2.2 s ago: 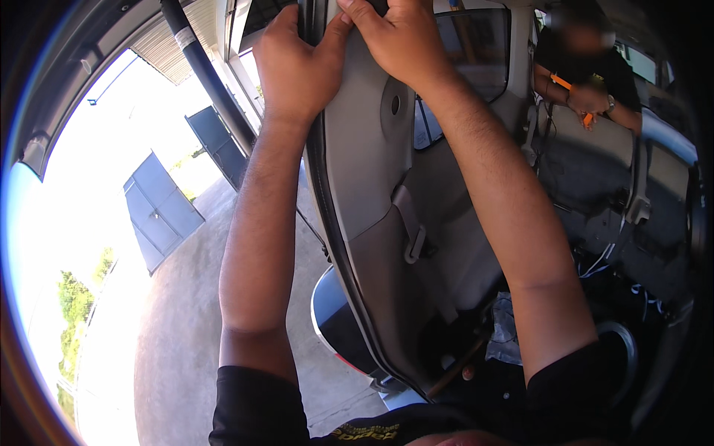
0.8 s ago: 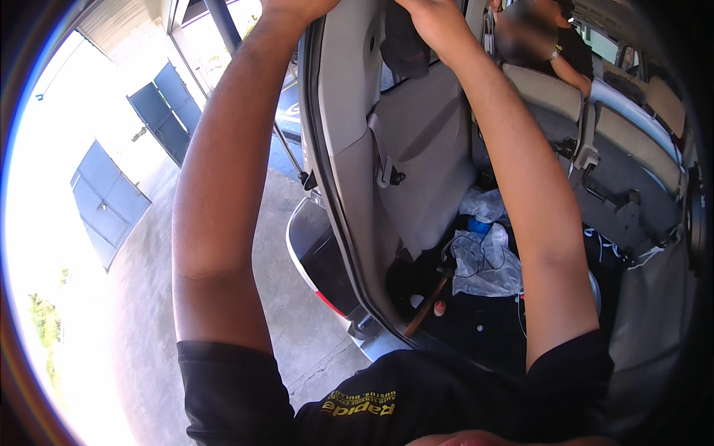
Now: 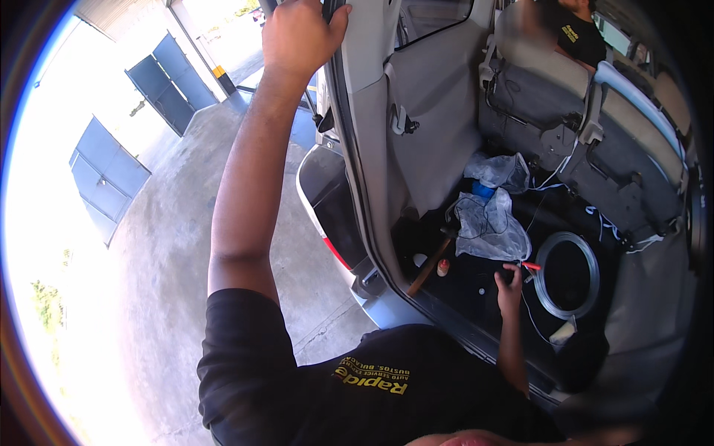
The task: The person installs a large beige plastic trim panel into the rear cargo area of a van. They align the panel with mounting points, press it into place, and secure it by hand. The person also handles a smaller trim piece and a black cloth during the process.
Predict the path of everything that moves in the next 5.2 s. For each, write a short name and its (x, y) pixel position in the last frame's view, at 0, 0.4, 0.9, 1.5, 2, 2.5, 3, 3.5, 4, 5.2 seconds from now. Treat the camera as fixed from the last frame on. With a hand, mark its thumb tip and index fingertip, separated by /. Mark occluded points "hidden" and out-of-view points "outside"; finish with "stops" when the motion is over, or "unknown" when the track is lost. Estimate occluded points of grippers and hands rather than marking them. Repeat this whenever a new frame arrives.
black cloth: (503, 279) (474, 300) (464, 329) (409, 225) (368, 140) (347, 136) (346, 138) (344, 141) (346, 145) (381, 74)
left hand: (338, 7)/outside (336, 12)/(338, 1) (332, 37)/(350, 24) (323, 46)/(339, 29) (322, 59)/(346, 36) (323, 61)/(355, 42) (315, 64)/(345, 55) (318, 81)/(343, 65) (318, 88)/(343, 77) (310, 111)/(337, 99)
right hand: (496, 274)/(504, 267) (466, 291)/(473, 282) (462, 317)/(472, 310) (396, 223)/(413, 213) (353, 144)/(371, 119) (339, 149)/(361, 112) (340, 149)/(362, 109) (340, 152)/(355, 109) (340, 153)/(362, 111) (381, 78)/(406, 56)

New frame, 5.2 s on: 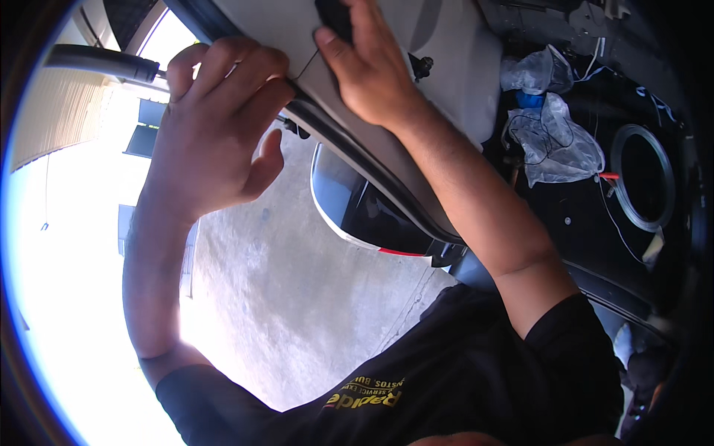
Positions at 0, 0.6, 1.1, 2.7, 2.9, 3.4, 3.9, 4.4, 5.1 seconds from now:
black cloth: (334, 17) (358, 64) (345, 71) outside outside outside hidden hidden outside
left hand: (263, 130)/(284, 95) (269, 141)/(307, 104) (274, 70)/(241, 29) (262, 19)/(189, 19) (272, 24)/(206, 20) outside unknown
right hand: (334, 22)/outside (355, 93)/(356, 26) (355, 97)/(349, 30) outside outside unknown

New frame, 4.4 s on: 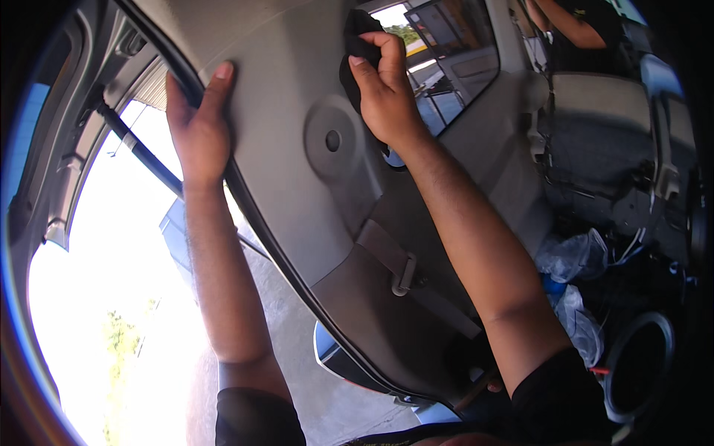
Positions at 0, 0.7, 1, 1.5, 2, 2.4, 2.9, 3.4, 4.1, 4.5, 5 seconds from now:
black cloth: (359, 58) (399, 179) (557, 281) hidden hidden hidden hidden outside outside (443, 442) (483, 384)
small gray plastic trim clip: (535, 407) (535, 407) (535, 407) (535, 407) (535, 407) (535, 407) (535, 407) (535, 407) (536, 395) (537, 384) (516, 388)
left hand: (230, 59)/(206, 55) (253, 61)/(196, 46) (219, 26)/(147, 17) unknown
right hand: (346, 70)/(355, 48) (400, 194)/(400, 171) (554, 259)/(559, 241) unknown

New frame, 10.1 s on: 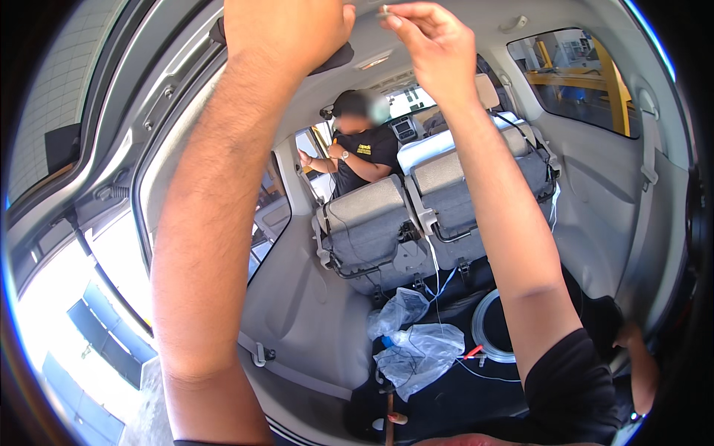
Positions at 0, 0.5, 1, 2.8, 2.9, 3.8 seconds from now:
black cloth: (329, 56) (287, 46) (293, 45) outside outside (462, 427)
left hand: (342, 7)/outside (358, 1)/outside outside outside/(432, 437) outside/(430, 436) (453, 424)/(468, 428)
right hand: (387, 23)/(388, 10) outside outside (446, 433)/(424, 442) (431, 439)/(412, 445) (458, 434)/(464, 425)

